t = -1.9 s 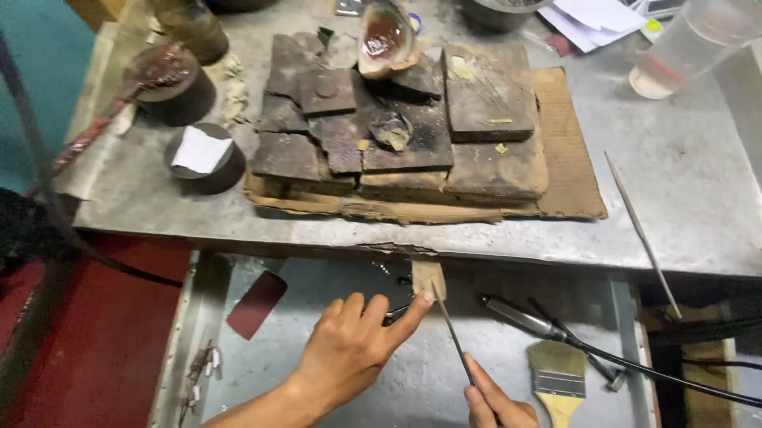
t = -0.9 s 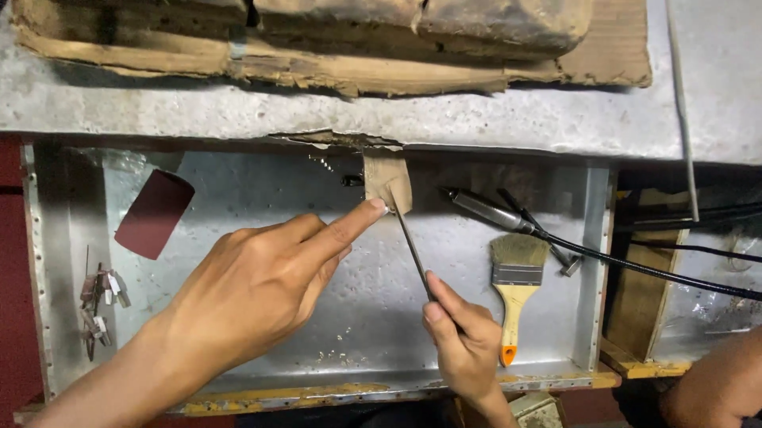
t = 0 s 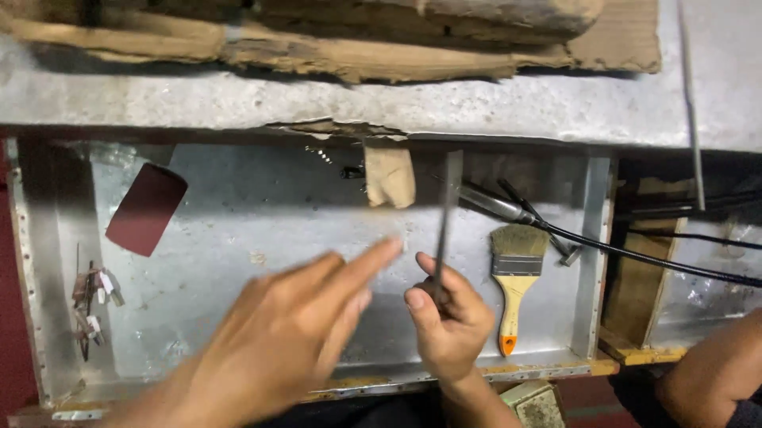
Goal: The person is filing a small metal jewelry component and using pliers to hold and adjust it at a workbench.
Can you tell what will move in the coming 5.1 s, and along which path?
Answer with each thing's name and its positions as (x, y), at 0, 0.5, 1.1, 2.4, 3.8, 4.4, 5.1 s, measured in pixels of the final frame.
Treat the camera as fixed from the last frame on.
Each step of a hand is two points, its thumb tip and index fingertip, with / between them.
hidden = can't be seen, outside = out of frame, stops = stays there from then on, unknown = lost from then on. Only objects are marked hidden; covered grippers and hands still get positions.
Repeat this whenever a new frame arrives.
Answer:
long grey metal hand file: (445, 233) (473, 247) (412, 250) (415, 237) (464, 298) (459, 305) (459, 316)
tiny metal jewelry component: (411, 255) (433, 317) (401, 208) (401, 203) hidden hidden hidden
left hand: (363, 301)/(394, 242) (374, 363)/(425, 306) (360, 269)/(385, 208) (359, 263)/(386, 205) (245, 259)/(234, 230) stops
right hand: (411, 293)/(426, 260) (440, 313)/(430, 306) (420, 312)/(430, 275) (420, 295)/(430, 257) (462, 339)/(473, 316) (457, 346)/(467, 321) (455, 352)/(467, 327)

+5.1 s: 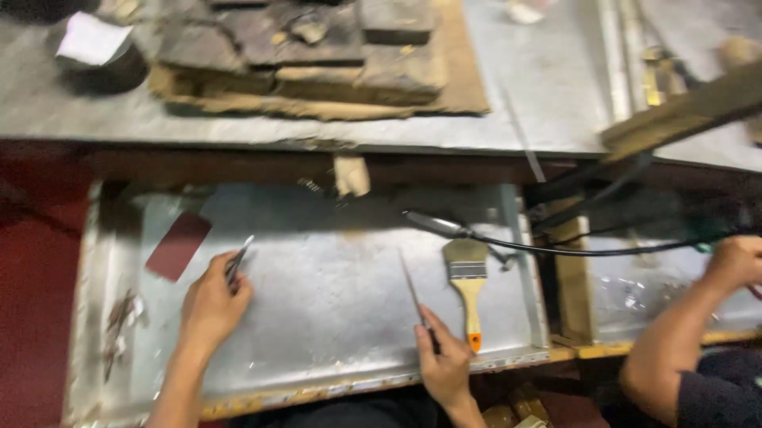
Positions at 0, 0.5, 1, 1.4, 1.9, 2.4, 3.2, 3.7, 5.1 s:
long grey metal hand file: (417, 300) (410, 293) (411, 292) (408, 295) (415, 295) (366, 260) (391, 246) (380, 239) (381, 238)
small dark steel pliers: (235, 263) (229, 266) (226, 266) (226, 266) (254, 280) (335, 276) (321, 255) (314, 258) (320, 267)
left hand: (241, 280)/(237, 257) (237, 280)/(231, 259) (235, 277)/(229, 259) (235, 277)/(230, 258) (272, 289)/(270, 267) (352, 287)/(355, 260) (353, 272)/(334, 227) (342, 270)/(325, 232) (354, 277)/(333, 237)
right hand: (419, 330)/(424, 308) (414, 328)/(418, 304) (415, 327)/(420, 303) (414, 329)/(418, 304) (419, 330)/(414, 321) (362, 296)/(361, 285) (364, 279)/(369, 277) (360, 280)/(358, 279) (364, 283)/(361, 284)

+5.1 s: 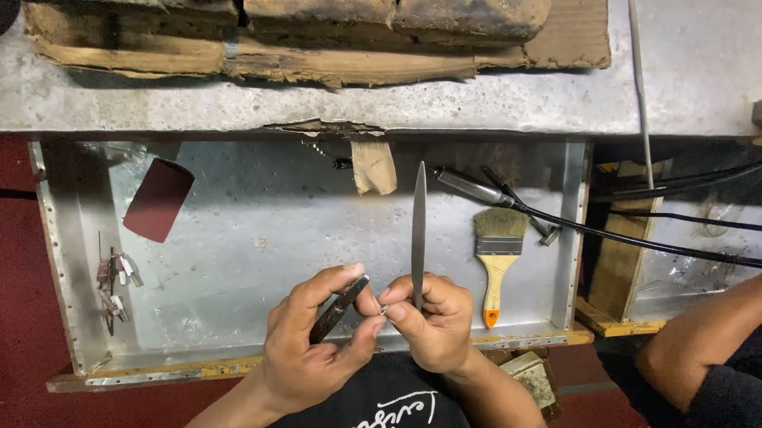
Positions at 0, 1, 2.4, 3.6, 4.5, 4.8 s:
long grey metal hand file: (418, 241) (425, 231) (396, 212) stops
small dark steel pliers: (337, 309) (355, 296) (316, 204) (321, 202) (327, 207) (327, 206)
tiny metal jewelry component: (383, 309) (387, 303) (371, 183) (375, 183) stops
left hand: (380, 319)/(356, 270) (361, 327)/(371, 255) (308, 198)/(363, 176) (299, 195)/(368, 173) stops
right hand: (391, 305)/(386, 298) (394, 300)/(393, 296) (421, 261)/(422, 242) (439, 272)/(423, 256) (434, 266)/(419, 249) (434, 265)/(417, 249)

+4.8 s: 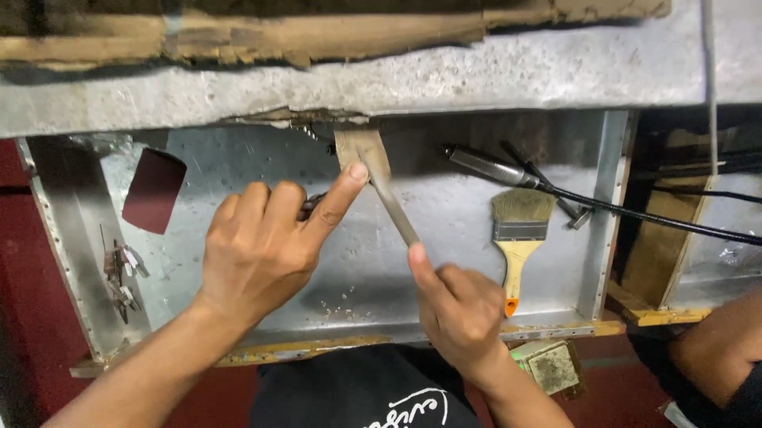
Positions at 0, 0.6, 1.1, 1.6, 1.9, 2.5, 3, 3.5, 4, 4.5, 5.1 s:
long grey metal hand file: (395, 212) (393, 201) (399, 215) (390, 199) (388, 194) (392, 202) (399, 200) (403, 197) (394, 197) (430, 183) (482, 257)
small dark steel pliers: (308, 207) (309, 205) (307, 209) (308, 207) (309, 207) (309, 206) (306, 209) (304, 206) (305, 206) (354, 294) (365, 311)
tiny metal jewelry component: (369, 181) (369, 180) (367, 180) (368, 177) (368, 176) (368, 178) (368, 179) (367, 176) (368, 178) (393, 239) (427, 321)
left hand: (276, 199)/(358, 171) (279, 198)/(358, 172) (287, 198)/(356, 172) (277, 205)/(356, 170) (280, 202)/(357, 168) (279, 200)/(356, 169) (279, 203)/(354, 170) (274, 201)/(354, 172) (274, 200)/(354, 173) (363, 272)/(415, 282) (349, 317)/(363, 284)
right hand: (437, 265)/(416, 251) (441, 256)/(415, 241) (435, 271)/(425, 258) (433, 250)/(413, 238) (438, 248)/(414, 236) (436, 256)/(416, 242) (432, 254)/(429, 243) (431, 248)/(428, 238) (424, 249)/(419, 236) (418, 289)/(420, 247) (434, 322)/(427, 312)

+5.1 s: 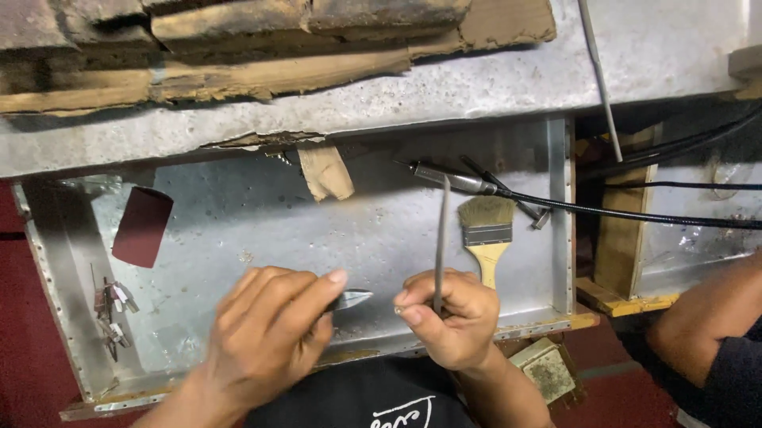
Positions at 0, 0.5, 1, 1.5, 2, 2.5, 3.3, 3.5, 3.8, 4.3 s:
long grey metal hand file: (441, 247) (411, 284) (412, 258) (410, 260) (408, 257) (421, 225) (370, 217) (368, 230) (356, 211) (369, 228)
small dark steel pliers: (339, 302) (339, 345) (325, 343) (327, 348) (330, 347) (334, 315) (277, 226) (280, 218) stops
tiny metal jewelry component: (398, 309) (377, 325) (372, 329) (372, 332) (370, 327) (384, 294) (334, 196) (335, 195) stops
left hand: (326, 309)/(336, 278) (368, 332)/(346, 314) (364, 338)/(333, 306) (367, 337)/(335, 313) (368, 338)/(339, 314) (325, 321)/(351, 279) (285, 228)/(317, 194) (282, 211)/(324, 190) (283, 211)/(326, 188) (262, 217)/(329, 186)
right hand: (404, 308)/(398, 302) (384, 322)/(382, 312) (383, 327)/(383, 316) (379, 329)/(379, 320) (379, 324)/(377, 312) (392, 292)/(389, 288) (399, 269)/(384, 253) (397, 275)/(391, 239) (389, 265)/(383, 231) (401, 282)/(398, 248)

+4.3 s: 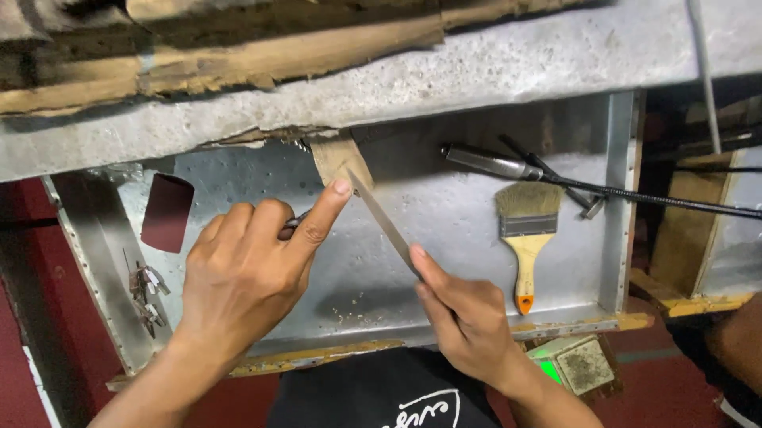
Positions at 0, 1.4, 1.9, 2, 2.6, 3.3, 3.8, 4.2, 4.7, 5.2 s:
long grey metal hand file: (388, 227) (387, 220) (373, 203) (381, 216) (382, 215) (389, 225) (395, 205) (385, 201) (389, 224) (380, 212)
left hand: (270, 218)/(341, 186) (276, 218)/(343, 184) (274, 218)/(342, 183) (271, 218)/(341, 184) (273, 216)/(341, 185) (267, 218)/(341, 185) (284, 210)/(338, 188) (298, 216)/(334, 187) (266, 229)/(339, 185) (268, 224)/(340, 183)
right hand: (423, 287)/(420, 252) (418, 274)/(419, 242) (407, 262)/(405, 229) (416, 271)/(413, 238) (415, 269)/(414, 237) (421, 279)/(421, 245) (426, 270)/(428, 237) (416, 261)/(417, 222) (416, 268)/(414, 250) (415, 256)/(408, 239)

